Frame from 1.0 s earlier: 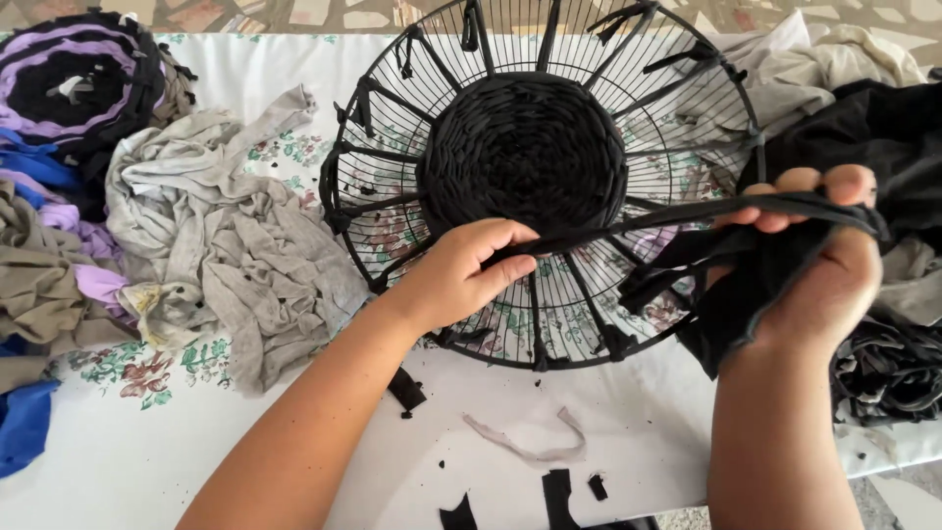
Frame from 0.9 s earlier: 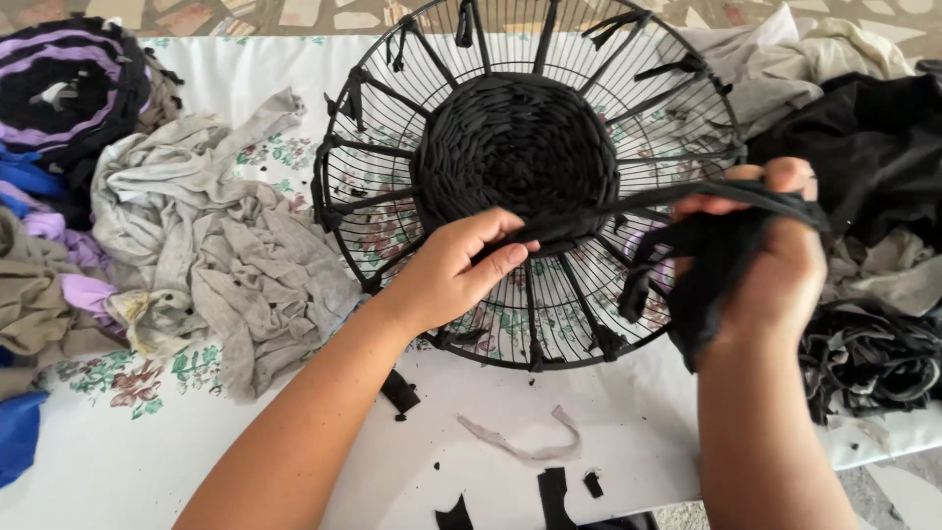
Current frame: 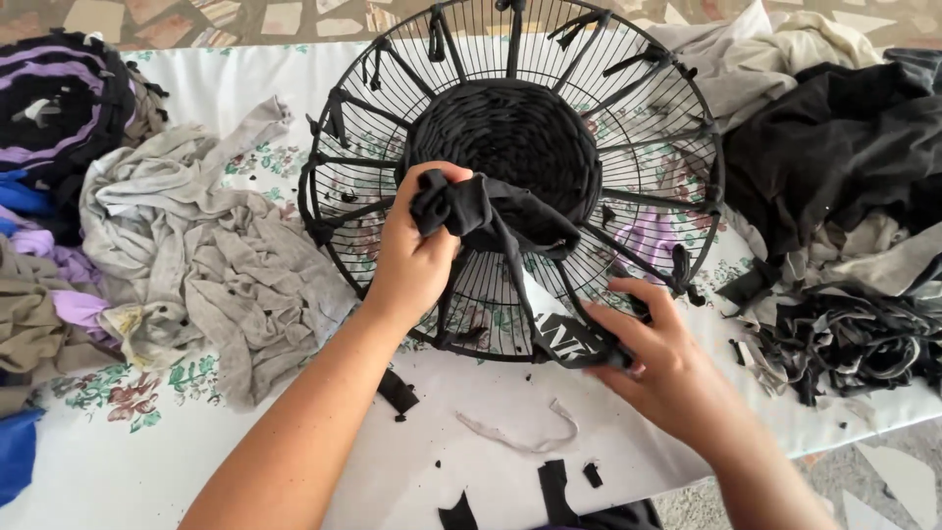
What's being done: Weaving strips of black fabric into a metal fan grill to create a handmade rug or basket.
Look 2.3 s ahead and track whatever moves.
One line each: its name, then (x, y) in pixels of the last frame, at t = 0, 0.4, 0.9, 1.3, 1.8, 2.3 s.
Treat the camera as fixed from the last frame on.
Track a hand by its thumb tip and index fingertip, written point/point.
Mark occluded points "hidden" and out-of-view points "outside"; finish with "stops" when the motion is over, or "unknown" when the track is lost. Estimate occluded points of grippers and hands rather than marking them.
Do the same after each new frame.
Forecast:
black fabric strip with white lettering: (493, 236) (480, 244) (496, 239) (595, 214) (556, 320) (513, 308)
left hand: (463, 206)/(465, 183) (455, 211)/(454, 184) (501, 261)/(487, 206) (534, 287)/(530, 201) (530, 343)/(552, 323) (497, 303)/(505, 288)
right hand: (586, 382)/(581, 309) (651, 348)/(637, 338) (522, 273)/(519, 160) (584, 219)/(598, 177) (597, 324)/(569, 292) (540, 324)/(509, 243)

